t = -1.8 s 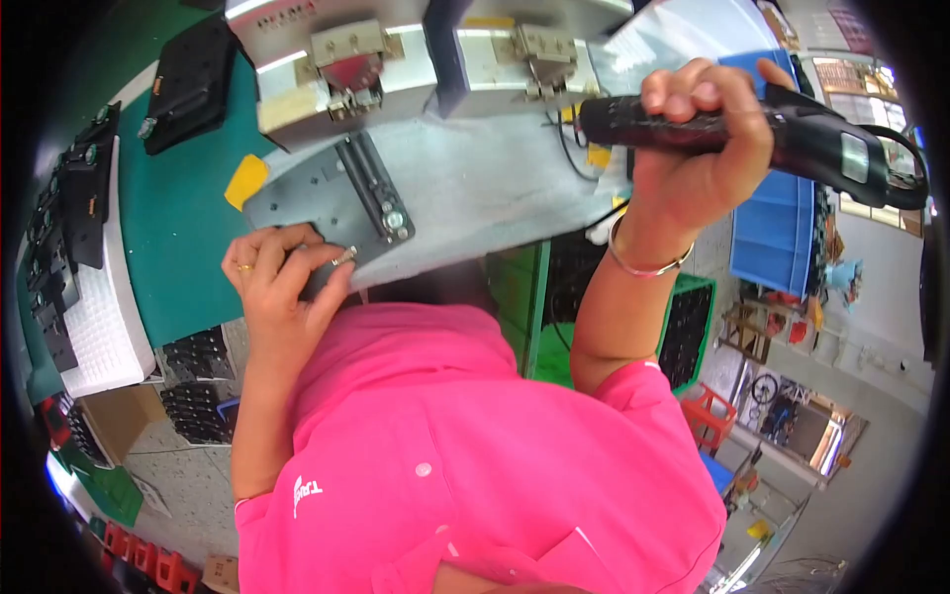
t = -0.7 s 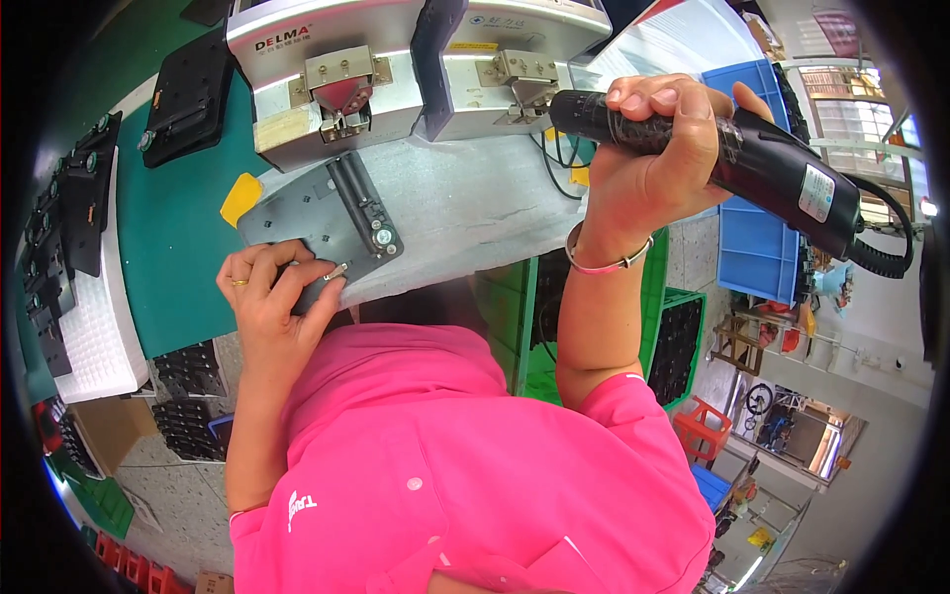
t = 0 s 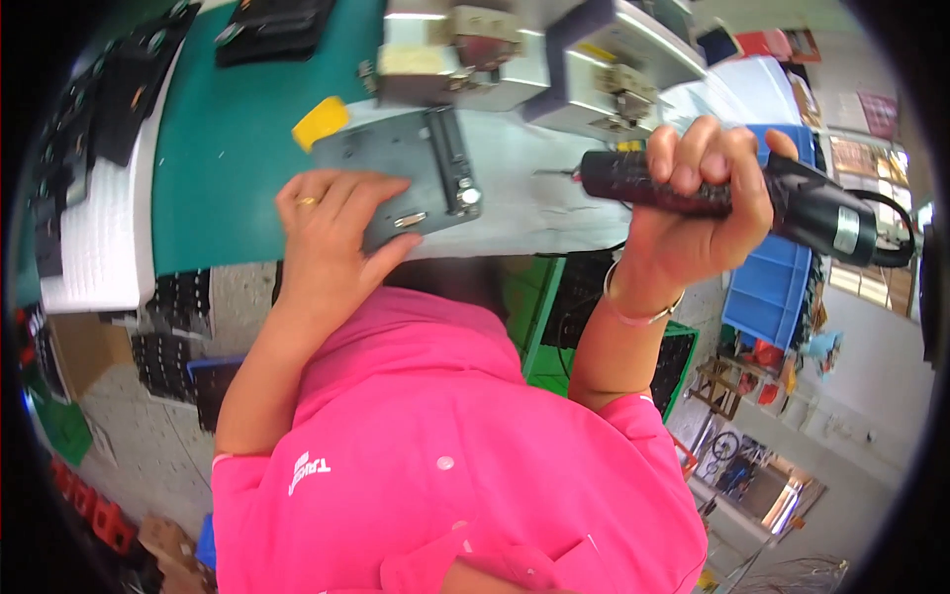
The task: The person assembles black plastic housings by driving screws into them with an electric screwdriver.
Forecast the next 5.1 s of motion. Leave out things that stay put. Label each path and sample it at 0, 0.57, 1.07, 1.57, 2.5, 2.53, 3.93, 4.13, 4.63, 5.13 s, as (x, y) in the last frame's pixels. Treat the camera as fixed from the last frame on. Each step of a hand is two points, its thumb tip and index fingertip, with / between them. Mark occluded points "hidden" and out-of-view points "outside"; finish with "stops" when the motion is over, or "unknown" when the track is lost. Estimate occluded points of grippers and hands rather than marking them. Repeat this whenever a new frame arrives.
black electric screwdriver: (735, 190) (534, 208) (492, 225) (573, 209) (645, 214) (645, 210) (637, 214) stops
black plastic housing plate: (398, 175) (385, 175) (382, 173) (388, 180) (207, 94) (206, 80) outside outside (274, 5) (274, 5)
black plastic housing plate: (131, 97) (131, 97) (131, 97) (131, 97) (131, 97) (131, 97) (131, 97) (131, 97) (131, 97) (147, 73)
left hand: (403, 239)/(397, 192) (406, 239)/(400, 161) (412, 241)/(400, 161) (383, 243)/(379, 142) (234, 193)/(179, 104) (221, 168)/(171, 89) outside (351, 8)/outside (280, 28)/outside (170, 86)/(123, 39)
right hand: (742, 157)/(783, 119) (457, 184)/(543, 91) (399, 194)/(470, 136) (502, 173)/(572, 98) (608, 183)/(650, 152) (606, 181)/(648, 150) (615, 196)/(655, 157) (615, 191)/(655, 153) stops

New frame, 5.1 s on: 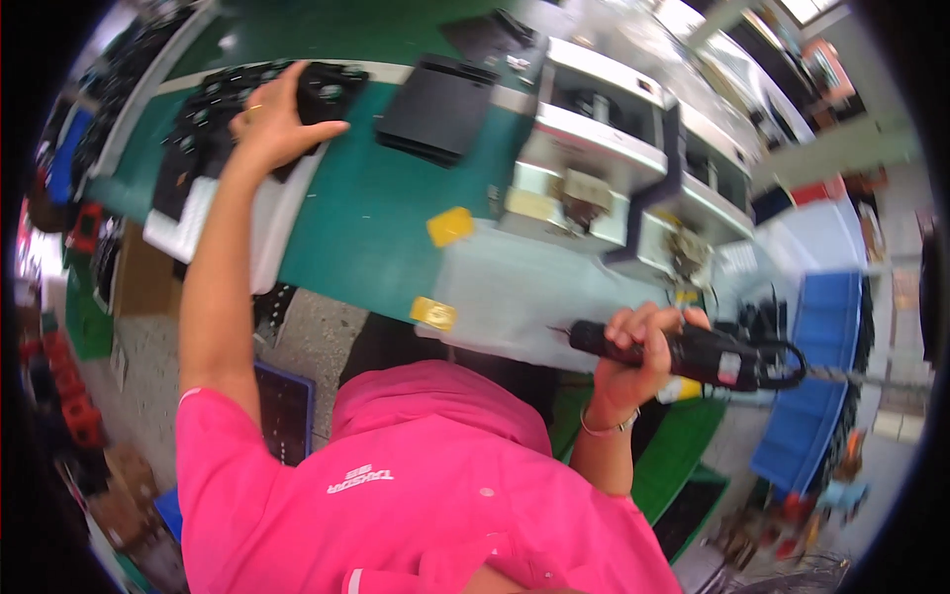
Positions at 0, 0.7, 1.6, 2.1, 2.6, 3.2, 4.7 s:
black electric screwdriver: (671, 350) (732, 274) (726, 261) (715, 204) (720, 263) (693, 190) (660, 313)
black plastic housing plate: (315, 107) (324, 116) (493, 288) (492, 288) (487, 288) stops
left hand: (332, 131)/(299, 63) (348, 139)/(328, 46) (502, 353)/(542, 266) (503, 355)/(539, 263) (497, 353)/(528, 274) (495, 351)/(526, 274) (525, 335)/(530, 328)
right hand: (657, 332)/(695, 306) (711, 223)/(766, 204) (710, 217)/(775, 186) (647, 170)/(716, 123) (697, 209)/(763, 189) (662, 154)/(710, 102) (621, 282)/(663, 231)

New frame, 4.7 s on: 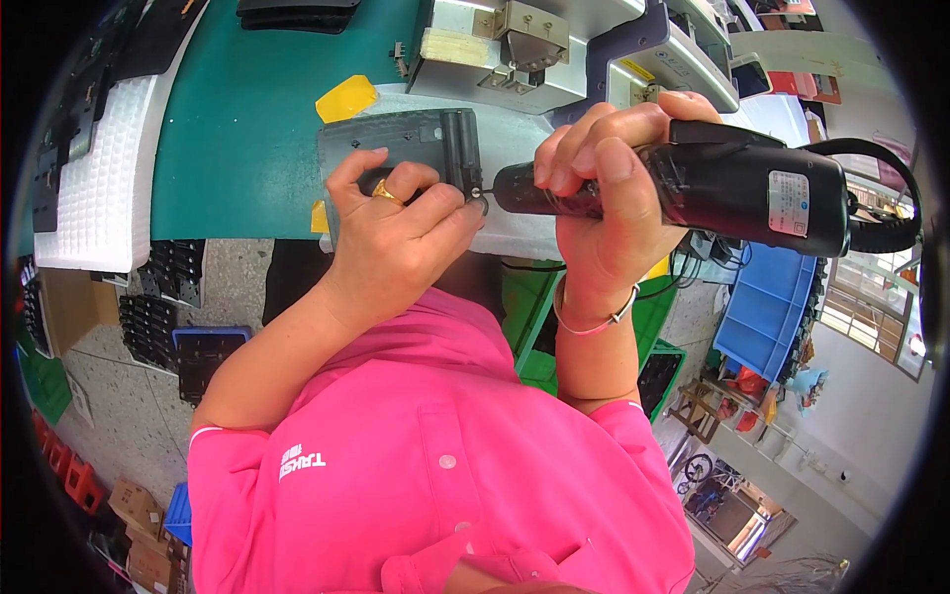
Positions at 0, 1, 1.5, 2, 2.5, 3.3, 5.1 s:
black electric screwdriver: (675, 189) (753, 148) (747, 103) (756, 145) (680, 245) (647, 271) (794, 216)
left hand: (464, 225)/(470, 215) (465, 224)/(469, 221) (465, 226)/(468, 222) (455, 224)/(464, 215) (451, 224)/(470, 213) (452, 226)/(471, 213) (439, 222)/(460, 215)
right hand: (615, 143)/(671, 78) (773, 92)/(815, 92) (727, 27)/(791, 40) (715, 72)/(774, 37) (624, 203)/(698, 152) (567, 225)/(656, 189) (792, 165)/(824, 172)

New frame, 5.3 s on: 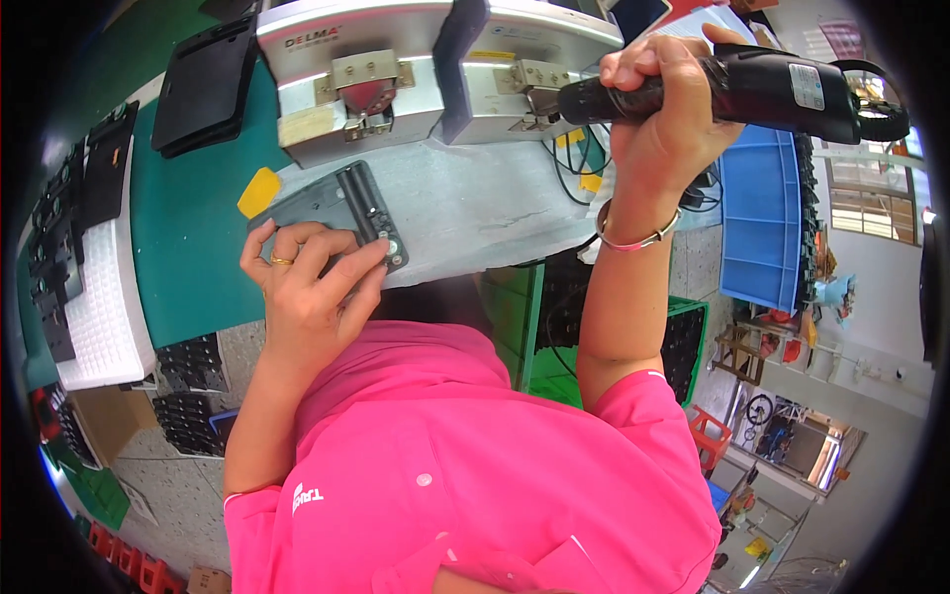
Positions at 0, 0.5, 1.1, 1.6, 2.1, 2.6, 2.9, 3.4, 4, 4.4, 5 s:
black electric screwdriver: (712, 89) (622, 180) (443, 236) (394, 245) (424, 206) (740, 165) (727, 149) (714, 64) (575, 210) (435, 255) (394, 278)
black plastic housing plate: (330, 233) (330, 235) (333, 233) (334, 232) (319, 225) (352, 221) (353, 223) (352, 220) (357, 222) (349, 223) (348, 221)
left hand: (371, 271)/(380, 255) (333, 302)/(322, 277) (344, 287)/(343, 279) (348, 285)/(343, 278) (348, 291)/(338, 279) (361, 280)/(357, 266) (361, 282)/(357, 269) (362, 282)/(357, 266) (370, 283)/(346, 213) stops
right hand: (670, 48)/(710, 24) (629, 139)/(679, 72) (366, 236)/(415, 138) (314, 247)/(336, 153) (315, 246)/(320, 183) (735, 121)/(778, 116) (704, 96)/(756, 92) (654, 13)/(695, 2) (544, 169)/(601, 71) (353, 247)/(418, 142) (327, 245)/(363, 182)

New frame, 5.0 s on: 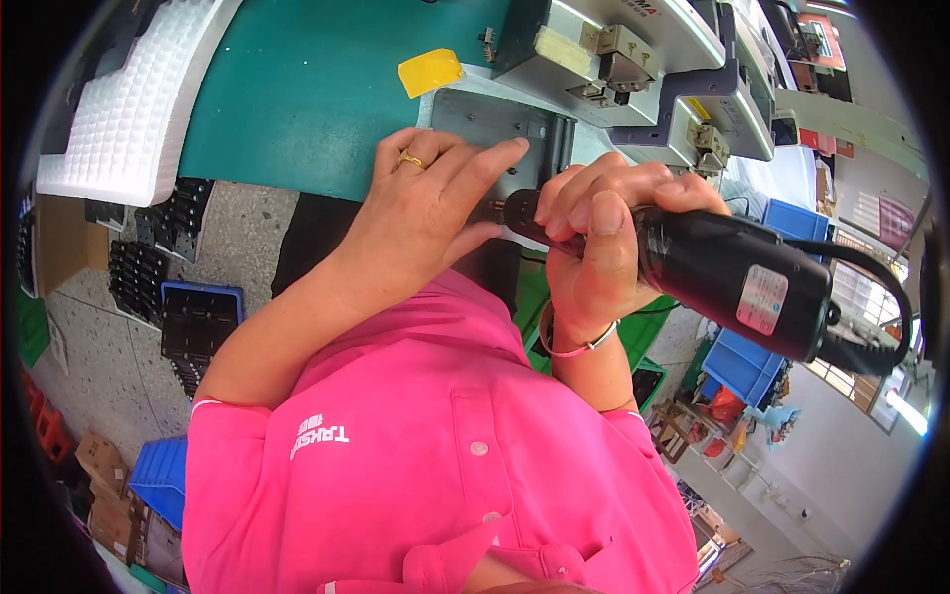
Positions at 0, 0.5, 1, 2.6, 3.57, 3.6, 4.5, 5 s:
black electric screwdriver: (661, 255) (663, 260) (722, 293) (705, 284) (790, 226) (791, 226) (803, 170) (803, 177)
black plastic housing plate: (497, 154) (488, 162) (364, 81) outside stops
black plastic housing plate: outside outside outside outside outside outside (461, 156) (467, 151)
left hand: (480, 229)/(521, 148) (454, 227)/(501, 125) (354, 206)/(324, 65) unknown
right hand: (593, 185)/(673, 166) (577, 202)/(656, 193) (727, 270)/(756, 249) (696, 255)/(729, 240) (809, 198)/(832, 187) (811, 200)/(833, 188) (783, 97)/(826, 99) (784, 118)/(821, 101)

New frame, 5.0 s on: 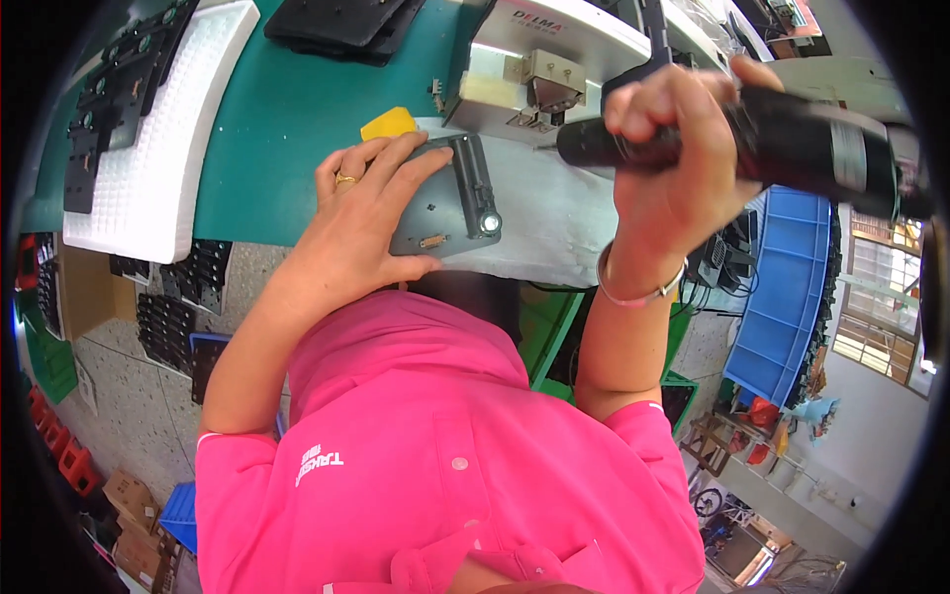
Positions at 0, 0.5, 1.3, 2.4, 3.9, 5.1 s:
black electric screwdriver: (735, 141) (669, 208) (636, 181) (733, 140) (645, 268) (788, 261)
black plastic housing plate: (430, 196) (416, 195) (411, 194) (417, 195) (418, 192) (452, 187)
left hand: (419, 266)/(442, 158) (462, 262)/(482, 237) (469, 243)/(480, 235) (464, 248)/(483, 234) (467, 246)/(483, 228) (462, 241)/(479, 230)
right hand: (688, 85)/(738, 51) (633, 163)/(683, 123) (523, 143)/(576, 115) (707, 72)/(766, 68) (580, 229)/(648, 192) (800, 227)/(826, 226)

